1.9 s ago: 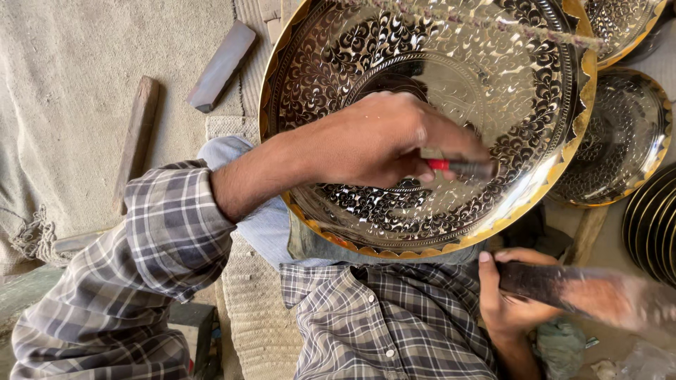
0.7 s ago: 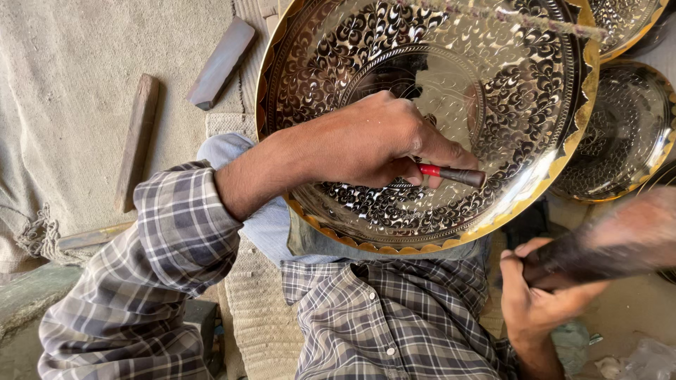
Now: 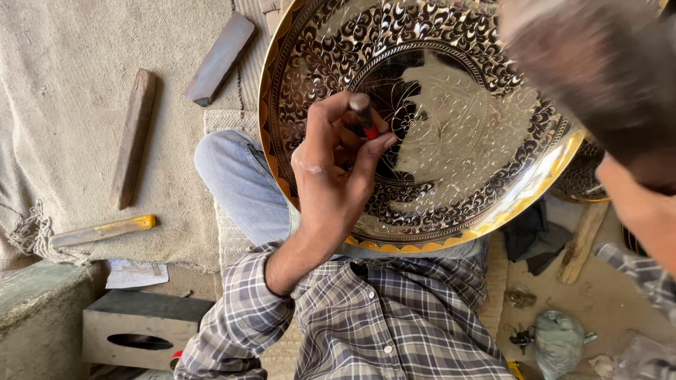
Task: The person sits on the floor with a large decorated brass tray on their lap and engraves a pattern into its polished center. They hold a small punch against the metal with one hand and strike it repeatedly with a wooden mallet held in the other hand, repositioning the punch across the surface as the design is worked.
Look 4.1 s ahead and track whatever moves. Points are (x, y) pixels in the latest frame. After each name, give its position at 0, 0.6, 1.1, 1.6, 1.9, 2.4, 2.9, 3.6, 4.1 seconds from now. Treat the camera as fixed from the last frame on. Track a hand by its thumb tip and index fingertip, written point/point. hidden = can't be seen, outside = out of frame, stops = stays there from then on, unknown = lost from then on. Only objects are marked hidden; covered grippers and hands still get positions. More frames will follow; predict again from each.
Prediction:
small metal punch with red band: (368, 125) (399, 127) (425, 139) (433, 159) (436, 168) (429, 198) (442, 189) (441, 173) (379, 129)
dark wooden mallet: (602, 84) (559, 86) (540, 152) (617, 248) (549, 203) (530, 251) (559, 259) (513, 211) (544, 171)
left hand: (383, 133)/(358, 98) (405, 133)/(406, 95) (415, 151)/(445, 115) (418, 171)/(459, 141) (413, 174)/(467, 158) (414, 205)/(462, 206) (424, 199)/(478, 189) (426, 184)/(474, 166) (392, 143)/(379, 101)
right hand: (585, 169)/(620, 124) (599, 152)/(608, 70) (567, 210)/(609, 140) (557, 236)/(621, 220) (508, 242)/(558, 210) (496, 245)/(532, 242) (494, 255)/(573, 257) (506, 246)/(569, 225) (543, 211)/(587, 173)

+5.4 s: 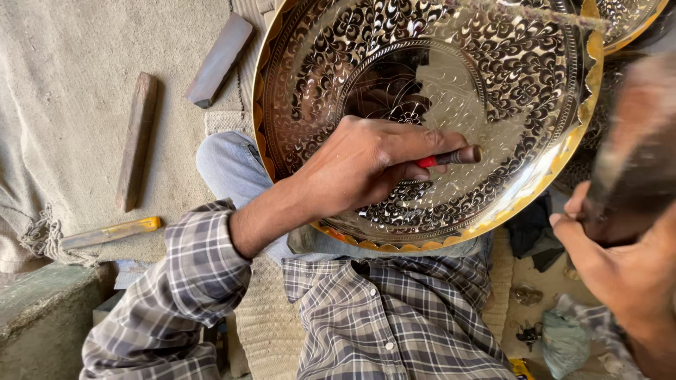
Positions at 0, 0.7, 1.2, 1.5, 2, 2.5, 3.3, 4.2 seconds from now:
small metal punch with red band: (437, 159) (439, 188) (433, 203) (452, 188) (450, 190) (414, 134) (438, 159) (402, 111)
dark wooden mallet: (634, 158) (528, 228) (542, 251) (528, 238) (568, 240) (549, 199) (556, 162) (567, 258)
left hand: (430, 173)/(468, 145) (423, 197)/(469, 188) (418, 210)/(467, 213) (433, 195)/(486, 185) (437, 201)/(484, 190) (416, 147)/(426, 108) (428, 169)/(455, 144) (404, 129)/(411, 86)
right hand: (558, 213)/(614, 169) (505, 245)/(566, 224) (503, 242)/(568, 244) (494, 250)/(556, 240) (506, 255)/(571, 241) (536, 226)/(592, 207) (560, 207)/(591, 142) (478, 239)/(546, 222)

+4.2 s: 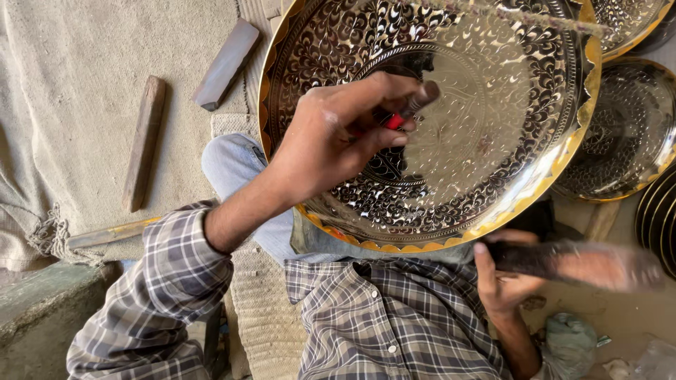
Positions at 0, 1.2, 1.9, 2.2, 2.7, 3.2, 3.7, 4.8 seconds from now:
small metal punch with red band: (405, 114) (434, 168) (435, 143) (434, 149) (410, 116) (360, 118) (368, 102) (418, 136)
dark wooden mallet: (570, 263) (550, 222) (591, 255) (528, 198) (587, 121) (566, 52) (577, 86) (534, 167)
left hand: (406, 132)/(413, 90) (417, 175)/(475, 165) (417, 160)/(478, 128) (416, 159)/(474, 136) (396, 126)/(423, 88) (370, 121)/(353, 87) (383, 107)/(366, 67) (395, 134)/(447, 117)
right hand: (481, 243)/(550, 227) (475, 272)/(538, 236) (525, 273)/(621, 254) (499, 253)/(581, 219) (563, 208)/(627, 137) (604, 136)/(587, 79) (575, 179)/(604, 96) (548, 229)/(586, 176)

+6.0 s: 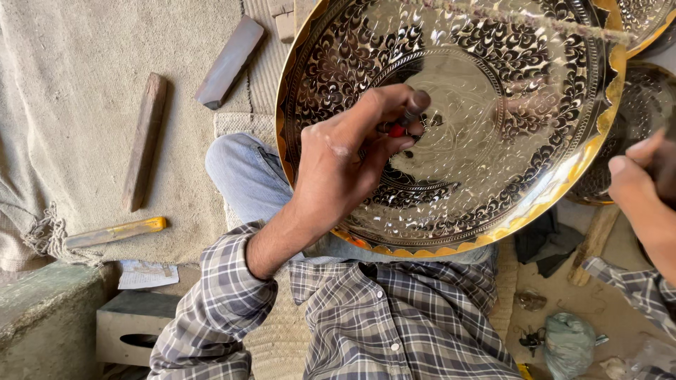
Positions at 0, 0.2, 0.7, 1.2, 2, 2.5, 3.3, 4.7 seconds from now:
small metal punch with red band: (402, 123) (411, 124) (432, 137) (436, 153) (434, 128) (423, 141) (383, 131) (430, 160)
dark wooden mallet: (668, 169) (656, 168) (623, 140) (546, 188) (589, 215) (642, 159) (507, 104) (564, 162)
left hand: (405, 132)/(410, 99) (401, 132)/(421, 98) (416, 147)/(456, 112) (419, 159)/(468, 135) (429, 142)/(470, 104) (402, 153)/(438, 118) (400, 141)/(387, 109) (401, 167)/(450, 141)
right hand: (614, 183)/(624, 175) (595, 188)/(612, 178) (559, 211)/(629, 141) (546, 243)/(580, 219) (529, 249)/(609, 226) (582, 224)/(603, 215) (574, 158)/(564, 84) (564, 218)/(596, 161)

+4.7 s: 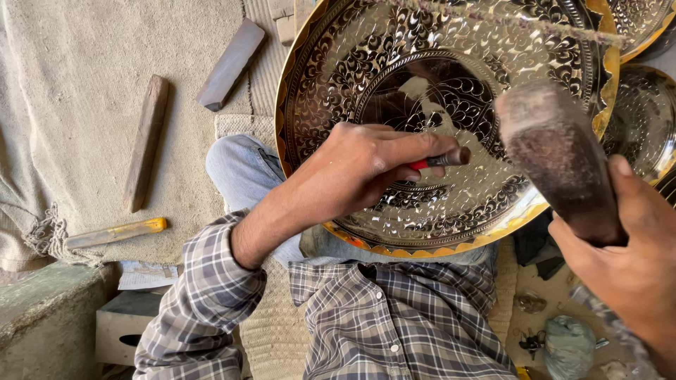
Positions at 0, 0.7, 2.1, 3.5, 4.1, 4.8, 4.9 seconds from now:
small metal punch with red band: (429, 161) (429, 135) (445, 169) (407, 119) (427, 112) (452, 103) (449, 101)
dark wooden mallet: (562, 164) (569, 219) (577, 269) (547, 136) (569, 118) (608, 220) (607, 213)
left hand: (400, 168)/(449, 143) (412, 152)/(460, 110) (428, 184)/(487, 175) (394, 117)/(428, 86) (391, 169)/(426, 169) (457, 122)/(479, 70) (446, 127)/(469, 68)
right hand: (562, 220)/(594, 163) (521, 291)/(566, 232) (496, 295)/(580, 273) (560, 220)/(616, 127) (572, 233)/(610, 148) (528, 259)/(582, 217) (529, 253)/(575, 223)

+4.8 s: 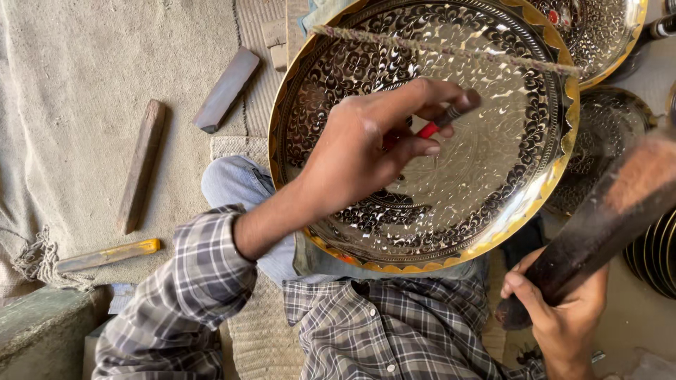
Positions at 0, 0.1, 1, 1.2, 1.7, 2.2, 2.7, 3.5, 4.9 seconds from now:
small metal punch with red band: (436, 125) (434, 122) (439, 142) (434, 136) (435, 132) (455, 166) (449, 194) (397, 119) (451, 163)
dark wooden mallet: (591, 232) (591, 225) (553, 168) (550, 153) (591, 140) (592, 294) (560, 264) (596, 147) (595, 193)
left hand: (442, 142)/(459, 94) (432, 146)/(451, 92) (431, 161)/(473, 119) (426, 150)/(458, 112) (437, 151)/(463, 117) (435, 176)/(497, 153) (437, 207)/(483, 202) (405, 136)/(397, 95) (431, 171)/(490, 151)
right hand: (519, 273)/(567, 230) (520, 267)/(561, 236) (563, 236)/(595, 191) (576, 226)/(598, 166) (556, 226)/(595, 158) (551, 302)/(661, 278) (489, 298)/(569, 266) (543, 241)/(589, 169) (563, 241)/(622, 210)

